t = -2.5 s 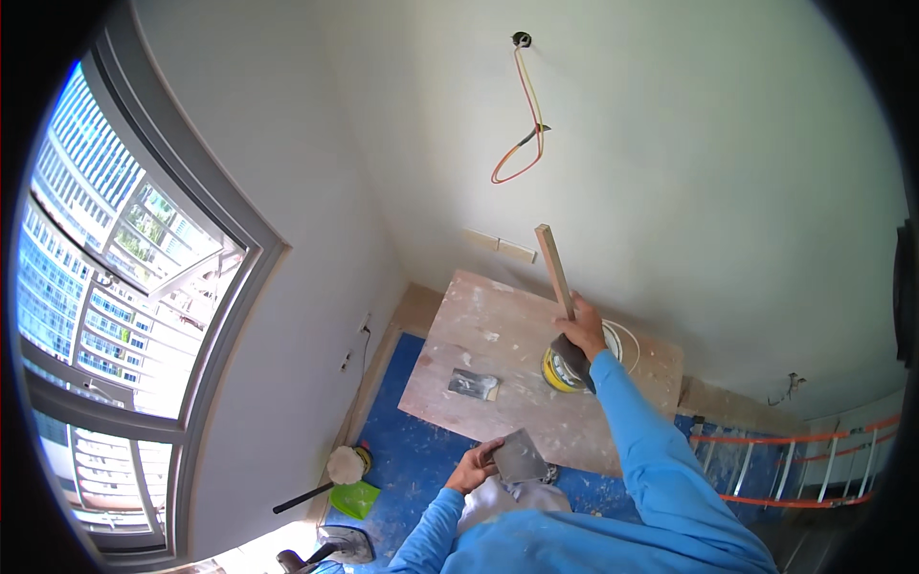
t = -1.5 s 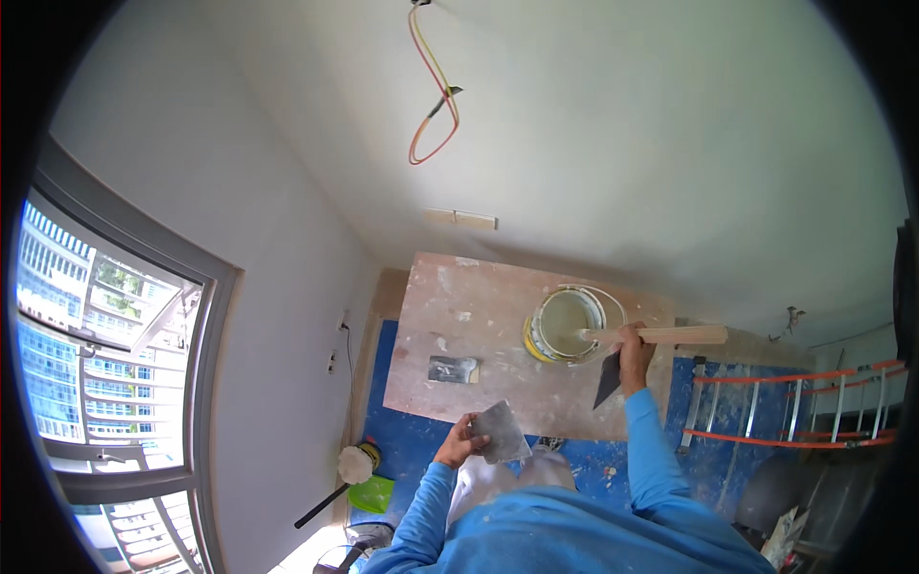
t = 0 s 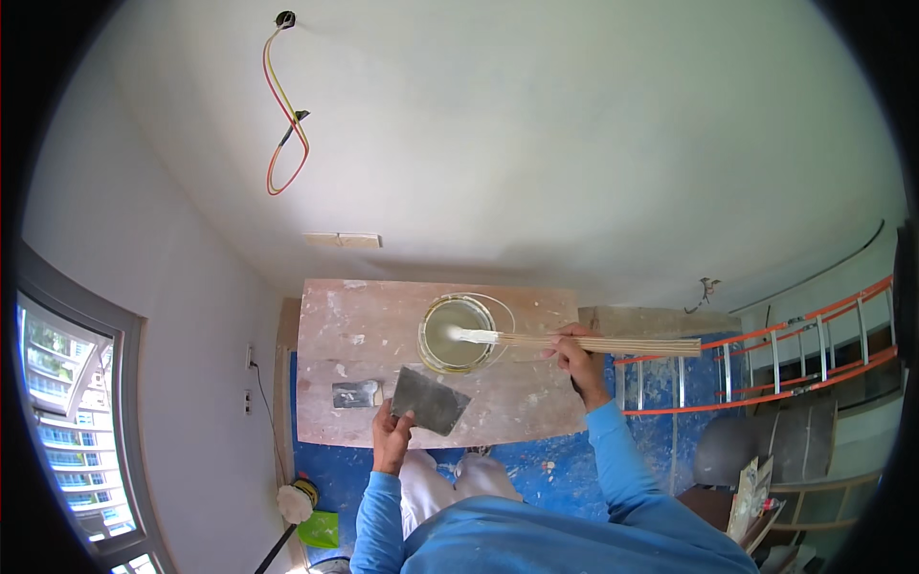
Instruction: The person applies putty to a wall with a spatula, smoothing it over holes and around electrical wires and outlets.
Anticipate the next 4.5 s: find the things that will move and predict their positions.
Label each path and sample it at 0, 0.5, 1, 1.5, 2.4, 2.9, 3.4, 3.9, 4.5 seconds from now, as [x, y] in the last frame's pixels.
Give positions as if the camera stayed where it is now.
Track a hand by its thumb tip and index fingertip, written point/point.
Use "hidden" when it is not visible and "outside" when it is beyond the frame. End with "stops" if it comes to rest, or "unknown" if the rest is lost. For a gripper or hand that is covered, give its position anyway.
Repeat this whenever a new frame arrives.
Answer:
wooden stirring stick: [577, 342] [606, 355] [574, 423] [551, 438] [524, 361] stops
flat metal putty scraper blade: [428, 400] [455, 365] [450, 359] [451, 363] [427, 324] [412, 336] [522, 408] [645, 422] [664, 377]
flat metal putty scraper blade: [577, 386] [620, 413] [616, 478] [575, 495] [546, 429] [534, 527] [587, 540] [628, 493] [642, 467]
left hand: [411, 413]/[409, 403] [432, 369]/[435, 362] [432, 366]/[435, 357] [434, 372]/[435, 360] [401, 331]/[407, 316] [403, 347]/[407, 335] [522, 429]/[507, 388] [639, 426]/[636, 413] [655, 374]/[655, 375]
right hand: [557, 337]/[553, 339] [625, 350]/[613, 354] [584, 450]/[577, 430] [538, 450]/[538, 425] [513, 385]/[529, 359] [552, 490]/[539, 504] [596, 534]/[587, 526] [629, 497]/[623, 494] [651, 469]/[642, 473]

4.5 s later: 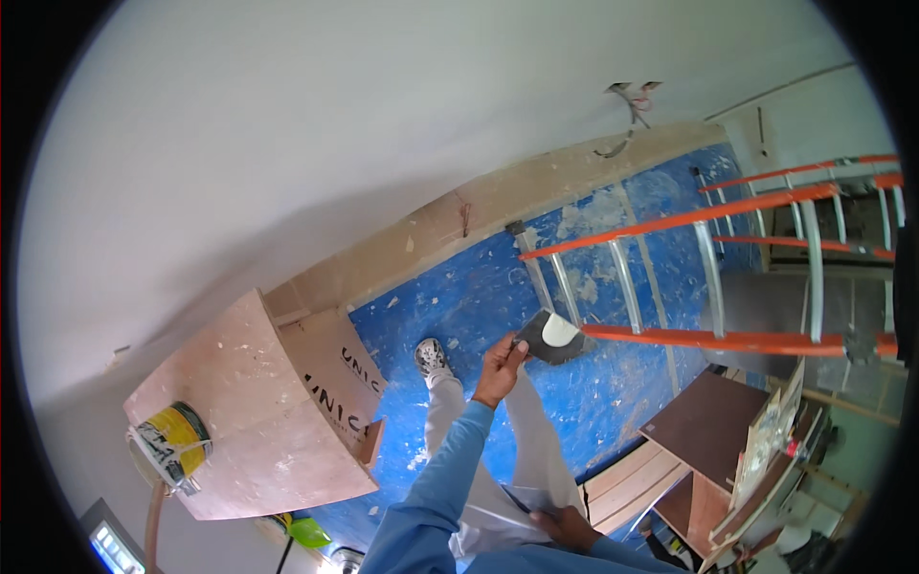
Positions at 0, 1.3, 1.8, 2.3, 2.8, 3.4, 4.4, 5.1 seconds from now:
flat metal putty scraper blade: [551, 337] [458, 223] [502, 219] [506, 236] [468, 222] [460, 233] [465, 243] [459, 247]
flat metal putty scraper blade: [528, 504] [536, 231] [556, 320] [546, 368] [590, 260] [485, 238] [486, 236] [503, 222]
left hand: [524, 341]/[532, 335] [435, 227]/[436, 218] [485, 218]/[489, 213] [494, 231]/[499, 223] [447, 227]/[453, 218] [457, 252]/[460, 234] [446, 241]/[447, 227] [434, 242]/[438, 237]
right hand: [535, 517]/[535, 507] [549, 228]/[543, 217] [556, 328]/[556, 327] [541, 371]/[544, 373] [596, 270]/[598, 250] [491, 242]/[488, 222] [496, 249]/[486, 233] [514, 219]/[508, 210]

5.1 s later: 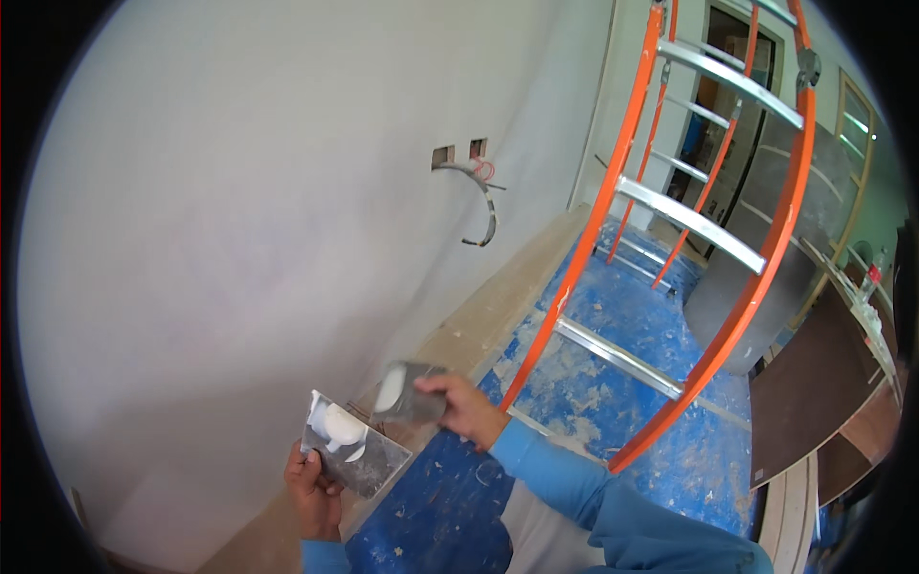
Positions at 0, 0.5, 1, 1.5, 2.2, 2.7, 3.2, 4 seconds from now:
flat metal putty scraper blade: [352, 445] [324, 452] [339, 454] [353, 448] [345, 395] [355, 383] [322, 413] [331, 417]
flat metal putty scraper blade: [409, 393] [511, 440] [618, 361] [622, 314] [517, 385] [498, 286] [490, 198] [459, 191]
left hand: [310, 447]/[315, 440] [291, 465]/[295, 458] [304, 465]/[308, 461] [326, 453]/[327, 446] [325, 411]/[316, 396] [325, 404]/[322, 393] [294, 432]/[292, 421] [304, 435]/[304, 426]
right hand: [420, 380]/[409, 377] [511, 434]/[508, 429] [622, 369]/[627, 349] [618, 322]/[627, 314] [524, 371]/[499, 361] [512, 276]/[495, 264] [491, 193]/[480, 191] [459, 200]/[459, 195]

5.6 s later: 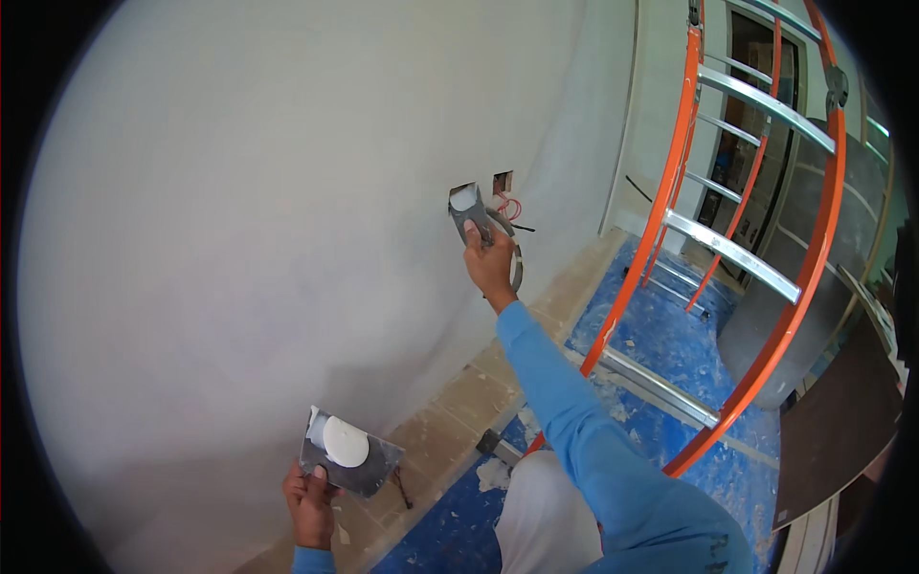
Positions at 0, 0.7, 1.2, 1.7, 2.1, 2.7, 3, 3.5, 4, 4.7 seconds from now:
flat metal putty scraper blade: [349, 452] [354, 449] [354, 448] [346, 447] [349, 445] [347, 446] [345, 445] [348, 443] [311, 433] [332, 459]
flat metal putty scraper blade: [470, 214] [459, 198] [487, 206] [480, 203] [470, 201] [487, 197] [468, 204] [526, 245] [372, 423] [451, 407]
left hand: [318, 466]/[320, 455] [322, 463]/[327, 454] [325, 462]/[328, 453] [319, 462]/[324, 454] [320, 461]/[325, 455] [321, 461]/[325, 454] [319, 462]/[323, 455] [320, 461]/[322, 451] [299, 456]/[295, 440] [306, 468]/[308, 460]
right hand: [472, 224]/[471, 218] [464, 210]/[462, 204] [484, 220]/[483, 218] [493, 207]/[478, 193] [483, 202]/[469, 191] [489, 212]/[490, 210] [470, 215]/[471, 205] [528, 250]/[525, 243] [383, 412]/[368, 410] [461, 405]/[447, 387]

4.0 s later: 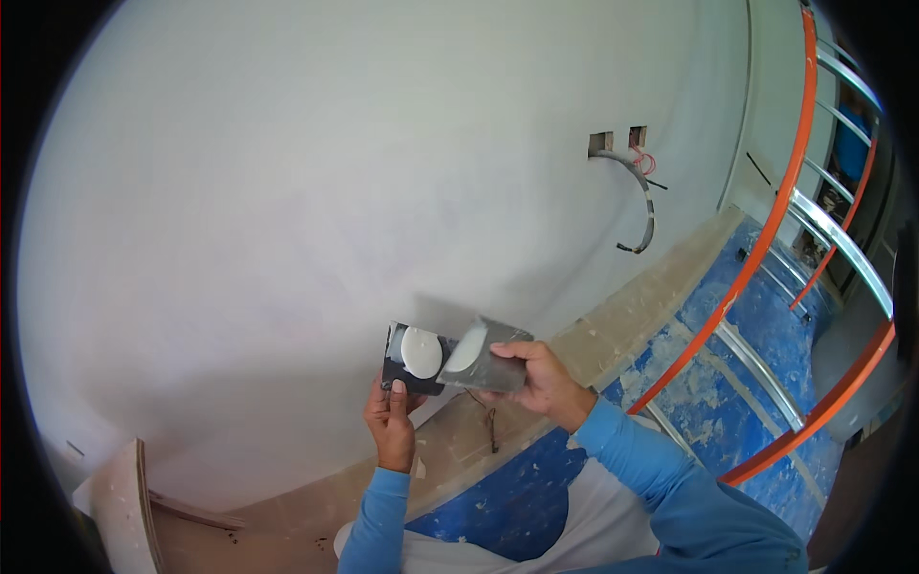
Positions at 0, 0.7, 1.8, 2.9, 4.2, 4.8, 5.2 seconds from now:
flat metal putty scraper blade: [416, 359] [432, 389] [447, 390] [405, 429] [431, 427] [438, 424] [439, 421]
flat metal putty scraper blade: [485, 356] [567, 352] [482, 388] [626, 230] [637, 180] [630, 182] [612, 215]
left hand: [399, 382]/[398, 365] [402, 395]/[406, 387] [424, 418]/[427, 385] [377, 432]/[377, 425] [406, 432]/[403, 426] [410, 428]/[407, 420] [412, 424]/[410, 421]
right hand: [500, 346]/[483, 342] [579, 351]/[566, 330] [497, 377]/[478, 365] [623, 241]/[627, 225] [634, 198]/[635, 175] [635, 203]/[627, 177] [621, 228]/[612, 208]

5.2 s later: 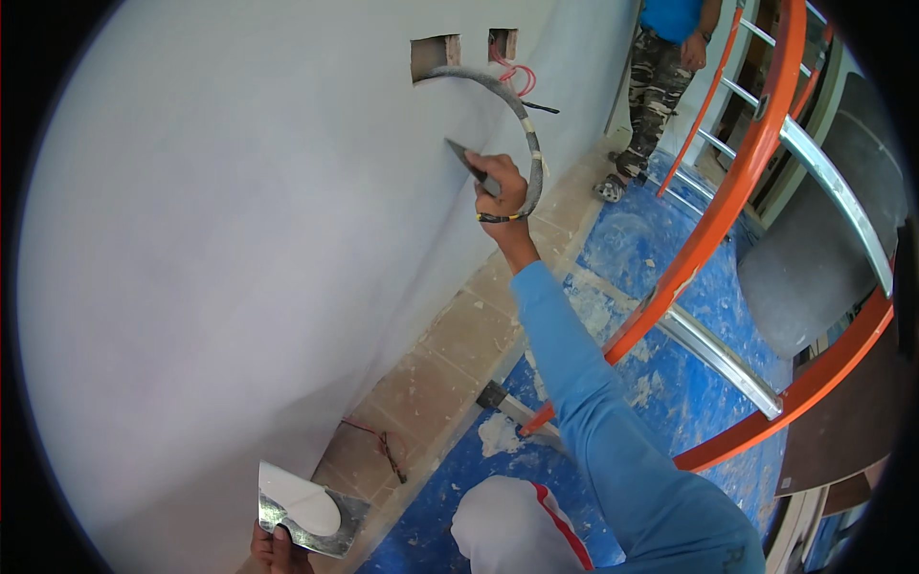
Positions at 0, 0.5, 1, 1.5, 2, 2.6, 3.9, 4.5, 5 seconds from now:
flat metal putty scraper blade: [309, 511] [301, 510] [308, 508] [306, 512] [308, 510] [306, 509] [332, 495] [338, 497] [286, 479]
flat metal putty scraper blade: [471, 164] [509, 116] [461, 183] [426, 251] [392, 322] [373, 375] [458, 359] [489, 207] [408, 404]
left hand: [280, 526]/[277, 521] [274, 526]/[270, 518] [283, 527]/[284, 526] [279, 530]/[272, 528] [281, 528]/[278, 542] [272, 533]/[269, 508] [286, 510]/[292, 489] [296, 509]/[301, 491] [275, 512]/[270, 490]
right hand: [486, 180]/[469, 154] [512, 135]/[506, 109] [479, 212]/[462, 170] [434, 282]/[421, 233] [398, 347]/[381, 307] [376, 397]/[360, 361] [456, 365]/[454, 363] [497, 214]/[497, 216] [423, 400]/[406, 385]

